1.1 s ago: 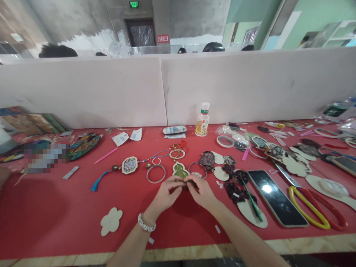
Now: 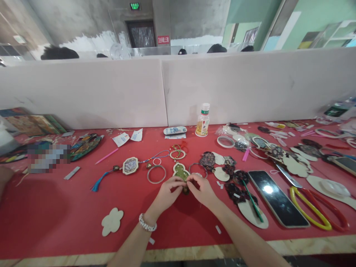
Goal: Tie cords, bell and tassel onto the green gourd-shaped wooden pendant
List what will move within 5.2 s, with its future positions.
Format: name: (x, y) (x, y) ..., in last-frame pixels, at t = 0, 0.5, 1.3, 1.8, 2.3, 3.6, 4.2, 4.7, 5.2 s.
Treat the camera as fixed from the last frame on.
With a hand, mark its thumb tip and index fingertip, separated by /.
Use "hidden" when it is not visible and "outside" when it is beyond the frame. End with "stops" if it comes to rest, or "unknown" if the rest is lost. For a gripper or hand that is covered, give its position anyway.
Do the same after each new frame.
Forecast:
left hand: (182, 186)/(188, 186) (182, 187)/(181, 182) (182, 187)/(182, 180) (180, 187)/(181, 184) (177, 178)/(175, 179) (179, 181)/(175, 173) stops
right hand: (190, 182)/(187, 183) (188, 184)/(185, 184) (189, 187)/(185, 186) (188, 185)/(185, 186) (188, 185)/(186, 185) (184, 189)/(183, 186) (186, 188)/(185, 189) (185, 186)/(185, 189) (184, 189)/(185, 189)

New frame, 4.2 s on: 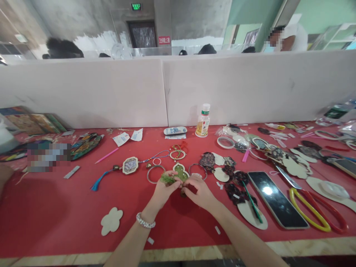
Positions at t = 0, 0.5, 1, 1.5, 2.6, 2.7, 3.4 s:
green gourd-shaped pendant with bell and tassel: (180, 174) (180, 174) (180, 173) (180, 174) (180, 173) (181, 173) (185, 179)
left hand: (179, 182)/(176, 174) (178, 182)/(176, 174) (179, 181)/(176, 174) (177, 181)/(174, 175) (182, 188)/(184, 181) (181, 190)/(184, 183) (170, 194)/(176, 196)
right hand: (185, 188)/(184, 189) (184, 186)/(184, 189) (184, 189)/(185, 189) (184, 189)/(185, 190) (186, 202)/(181, 201) (188, 195)/(185, 197) (195, 172)/(192, 169)

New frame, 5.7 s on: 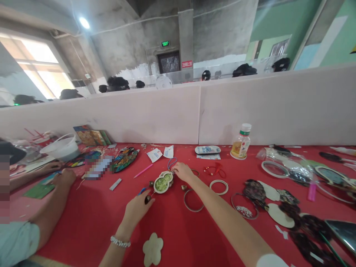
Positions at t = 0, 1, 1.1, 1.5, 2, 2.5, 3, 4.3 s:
green gourd-shaped pendant with bell and tassel: (164, 182) (172, 188) stops
round wooden disc: outside outside outside outside outside outside (325, 265) (238, 250)
dark patterned fabric scrap: (311, 251) (311, 251) (311, 251) (311, 251) (295, 249) (300, 254) (312, 255) (303, 255)
left hand: (152, 199)/(150, 191) (223, 245)/(226, 241) (231, 239)/(236, 239) (230, 228)/(235, 229) (231, 230)/(235, 233) (230, 232)/(234, 235) (230, 232)/(234, 234) outside/(237, 236)

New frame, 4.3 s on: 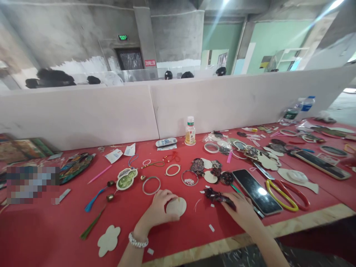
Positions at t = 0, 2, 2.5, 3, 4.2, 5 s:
round wooden disc: (176, 208) (179, 200) (172, 195) (175, 189) hidden (166, 185)
purple floral fabric piece: hidden (191, 192) (184, 196) (190, 192) (182, 184) (173, 192)
round wooden disc: hidden hidden hidden hidden (216, 197) (218, 229)
dark round floral fabric piece: (226, 178) (223, 175) (225, 176) hidden (220, 195) (222, 227)
left hand: (179, 219)/(178, 200) (180, 202)/(185, 194) (181, 212)/(185, 206) (191, 219)/(195, 205) (179, 190)/(180, 189) (167, 185)/(169, 183)
right hand: (225, 202)/(222, 196) (227, 178)/(221, 169) (232, 180)/(226, 172) unknown

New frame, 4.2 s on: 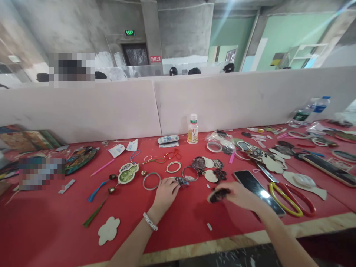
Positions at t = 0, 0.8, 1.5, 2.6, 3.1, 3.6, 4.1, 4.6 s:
purple floral fabric piece: (182, 182) (172, 189) (174, 184) stops
round wooden disc: (216, 197) (215, 227) (181, 200) hidden (180, 194) stops
dark round floral fabric piece: (220, 194) (220, 227) (184, 200) (182, 197) (182, 197) (182, 197) (185, 195) (201, 197)
left hand: (179, 187)/(180, 186) (167, 182)/(169, 180) (169, 189)/(173, 185) (177, 203)/(175, 192) (176, 201)/(175, 190) (173, 199)/(177, 190) (172, 202)/(179, 196) (180, 212)/(181, 201)
right hand: (227, 196)/(216, 195) (224, 221)/(217, 225) (184, 198)/(178, 193) (175, 181)/(176, 183) (197, 183)/(198, 188) (216, 209)/(225, 229) (187, 193)/(188, 194) (204, 187)/(203, 188)

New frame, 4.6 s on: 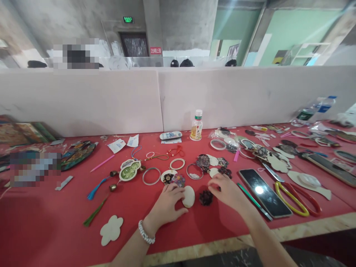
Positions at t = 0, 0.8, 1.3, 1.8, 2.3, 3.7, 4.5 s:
thin roll of tape: (151, 176) (151, 176) (169, 177) (171, 182) (177, 189) (176, 189) (181, 194)
round wooden disc: (188, 197) (184, 215) stops
left hand: (188, 212)/(188, 201) (163, 187)/(165, 186) (167, 185)/(169, 183) (175, 195)/(179, 191) (182, 203)/(183, 196) (181, 204)/(185, 196) (183, 211)/(183, 188)
right hand: (212, 186)/(210, 187) (184, 208)/(191, 204) (188, 198)/(183, 186) (188, 198)/(180, 183) (189, 198)/(184, 193) (189, 196)/(184, 190) (185, 209)/(184, 186)

